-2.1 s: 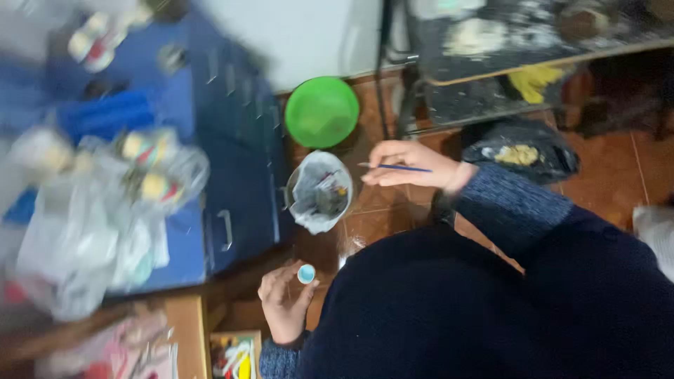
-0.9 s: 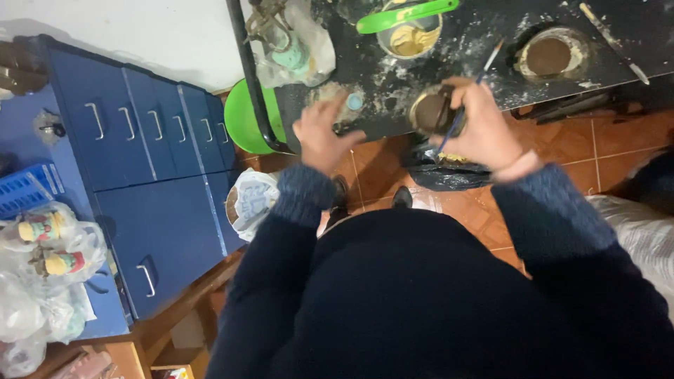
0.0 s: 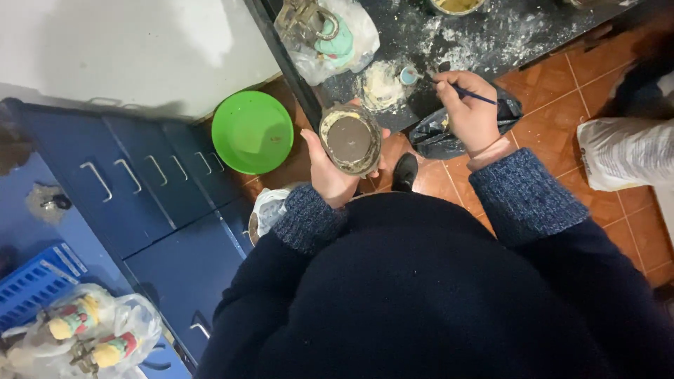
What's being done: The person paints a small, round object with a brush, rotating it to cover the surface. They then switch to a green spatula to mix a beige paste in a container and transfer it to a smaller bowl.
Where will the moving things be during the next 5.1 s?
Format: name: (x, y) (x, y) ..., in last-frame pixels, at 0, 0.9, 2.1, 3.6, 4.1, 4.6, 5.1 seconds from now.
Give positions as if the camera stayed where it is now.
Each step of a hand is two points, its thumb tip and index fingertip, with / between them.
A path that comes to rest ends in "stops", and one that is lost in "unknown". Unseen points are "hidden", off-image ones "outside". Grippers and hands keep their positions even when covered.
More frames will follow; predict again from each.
blue-handled paintbrush: (455, 88) (446, 89) (446, 156) (421, 145) (414, 148) (431, 94) (473, 92)
round brown bowl-shaped piece: (350, 139) (352, 134) (364, 135) (365, 133) (366, 132) (348, 123) (344, 125)
left hand: (298, 127)/(354, 103) (309, 114)/(364, 92) (332, 107)/(378, 103) (333, 105)/(382, 100) (335, 107)/(378, 100) (313, 106)/(360, 97) (315, 106)/(357, 89)
right hand: (440, 86)/(436, 81) (423, 90)/(426, 85) (409, 141)/(407, 137) (400, 134)/(399, 129) (393, 134)/(389, 127) (413, 89)/(415, 89) (451, 80)/(444, 94)

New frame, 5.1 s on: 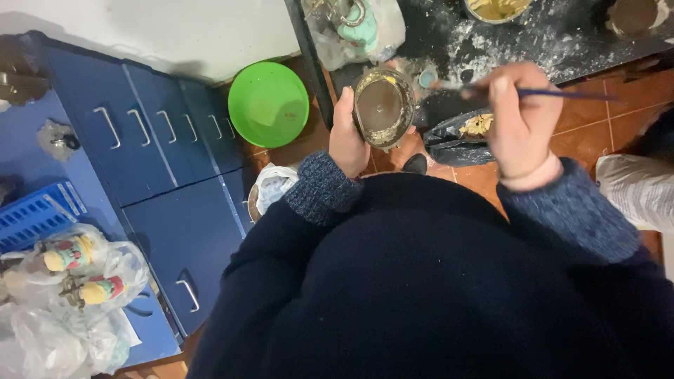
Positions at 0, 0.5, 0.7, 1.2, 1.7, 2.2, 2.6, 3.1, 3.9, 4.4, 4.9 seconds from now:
blue-handled paintbrush: (521, 92) (444, 131) (463, 127) (467, 140) (458, 121) (465, 88) (494, 88) (464, 122) (500, 112) (446, 80) (421, 129)
round brown bowl-shaped piece: (382, 105) (396, 106) (395, 107) (395, 105) (393, 109) (380, 94) (395, 92) (402, 95) (403, 96) (407, 113) (401, 138)
left hand: (349, 84)/(395, 73) (364, 86)/(407, 78) (363, 86)/(401, 72) (364, 85)/(405, 78) (357, 85)/(400, 68) (352, 86)/(386, 74) (393, 115)/(376, 53) (407, 131)/(389, 56) (415, 133)/(394, 61) (427, 155)/(401, 74) (374, 140)/(410, 110)
right hand: (500, 75)/(488, 89) (415, 135)/(410, 136) (436, 114)/(434, 115) (431, 138)/(429, 141) (443, 118)/(435, 115) (449, 84)/(451, 80) (472, 80)/(468, 78) (438, 112)/(447, 117) (469, 95)/(466, 108) (414, 167)/(430, 101) (416, 178)/(401, 150)

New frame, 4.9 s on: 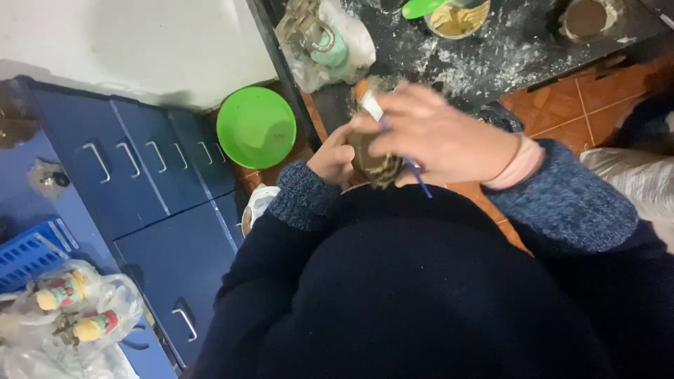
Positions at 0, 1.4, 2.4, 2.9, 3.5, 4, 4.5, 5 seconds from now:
blue-handled paintbrush: (392, 137) (432, 114) (445, 127) (435, 116) (443, 125) (472, 111) (412, 123) (466, 68)
round brown bowl-shaped piece: (376, 147) (375, 119) (371, 114) (371, 113) (371, 116) (369, 113) (384, 141) (360, 118)
left hand: (351, 152)/(385, 120) (370, 140)/(364, 84) (375, 147)/(359, 76) (380, 152)/(352, 75) (385, 154)/(357, 81) (385, 148)/(351, 82) (386, 153)/(368, 90) (338, 121)/(357, 98)
right hand: (393, 184)/(375, 158) (408, 103)/(406, 105) (415, 118)/(415, 121) (406, 111)/(406, 109) (413, 118)/(425, 130) (446, 104)/(432, 101) (388, 180)/(401, 139) (451, 66)/(442, 49)

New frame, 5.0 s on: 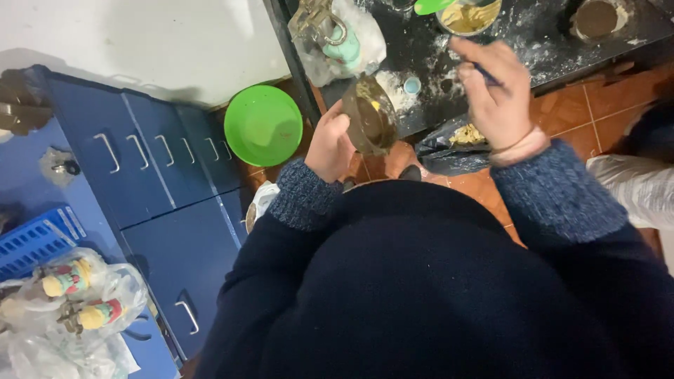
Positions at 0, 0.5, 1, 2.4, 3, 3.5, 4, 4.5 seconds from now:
blue-handled paintbrush: (479, 68) (453, 87) (458, 120) (460, 135) (483, 124) (545, 86) (592, 3) (637, 22)
round brown bowl-shaped piece: (370, 115) (379, 114) (387, 115) (384, 116) (396, 116) (517, 92) (539, 23) (539, 23)
round brown bowl-shaped piece: (598, 18) (598, 18) (598, 18) (598, 18) (598, 18) (598, 18) (598, 18) (566, 52)
left hand: (348, 117)/(367, 94) (357, 118)/(372, 96) (368, 115)/(381, 90) (376, 131)/(376, 77) (389, 141)/(388, 79) (471, 157)/(458, 86) (481, 146)/(461, 107) (499, 143)/(489, 106)
right hand: (464, 66)/(457, 48) (437, 83)/(436, 83) (435, 114)/(440, 126) (427, 119)/(423, 122) (456, 116)/(451, 105) (504, 128)/(538, 77) (560, 67)/(580, 12) (599, 70)/(631, 15)

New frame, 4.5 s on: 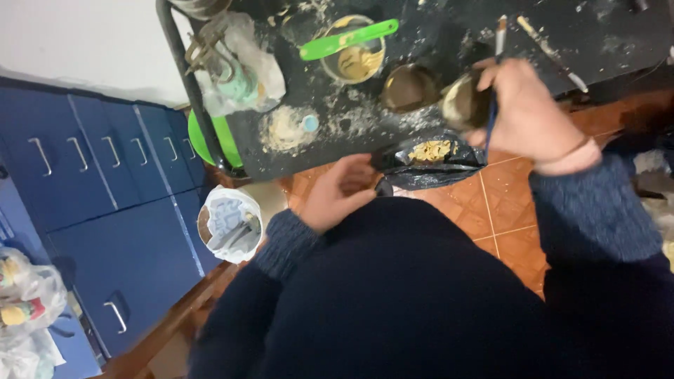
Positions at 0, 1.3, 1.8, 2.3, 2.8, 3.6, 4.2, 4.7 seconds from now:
blue-handled paintbrush: (494, 89) (347, 132) (342, 136) (281, 151) (297, 166) (333, 122) (336, 116) (265, 180)
round brown bowl-shaped piece: (468, 102) (288, 154) (294, 148) (308, 152) (303, 150) (290, 145) (293, 148) (296, 154)
left hand: (372, 195)/(368, 157) (226, 135)/(265, 122) (228, 135)/(271, 125) (244, 131)/(283, 129) (235, 130)/(281, 132) (228, 134)/(268, 126) (228, 135)/(267, 125) (233, 133)/(276, 142)
right hand: (470, 130)/(485, 84) (330, 124)/(334, 123) (325, 127)/(328, 126) (249, 153)/(266, 151) (264, 170)/(278, 171) (318, 118)/(321, 117) (316, 111)/(314, 110) (243, 166)/(238, 161)

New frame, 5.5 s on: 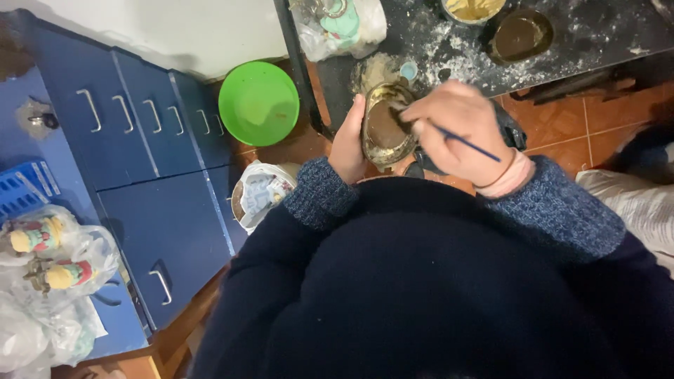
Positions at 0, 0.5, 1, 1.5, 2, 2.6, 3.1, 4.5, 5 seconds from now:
blue-handled paintbrush: (444, 133) (450, 114) (483, 93) (436, 74) (441, 99) (434, 135) (437, 139) (441, 76) (427, 116)
round brown bowl-shaped piece: (390, 125) (389, 124) (371, 110) (361, 108) (369, 109) (371, 110) (375, 111) (370, 107) (381, 109)
left hand: (360, 94)/(407, 107) (361, 94)/(401, 97) (333, 91)/(377, 87) (325, 97)/(363, 86) (331, 93)/(376, 85) (335, 93)/(375, 87) (336, 92)/(379, 87) (331, 92)/(373, 85) (348, 83)/(395, 80)
right hand: (416, 119)/(407, 117) (426, 107)/(423, 110) (446, 87)/(439, 101) (421, 67)/(421, 71) (419, 90)/(414, 107) (410, 129)/(404, 134) (408, 128)/(402, 130) (424, 73)/(423, 73) (393, 121)/(388, 114)

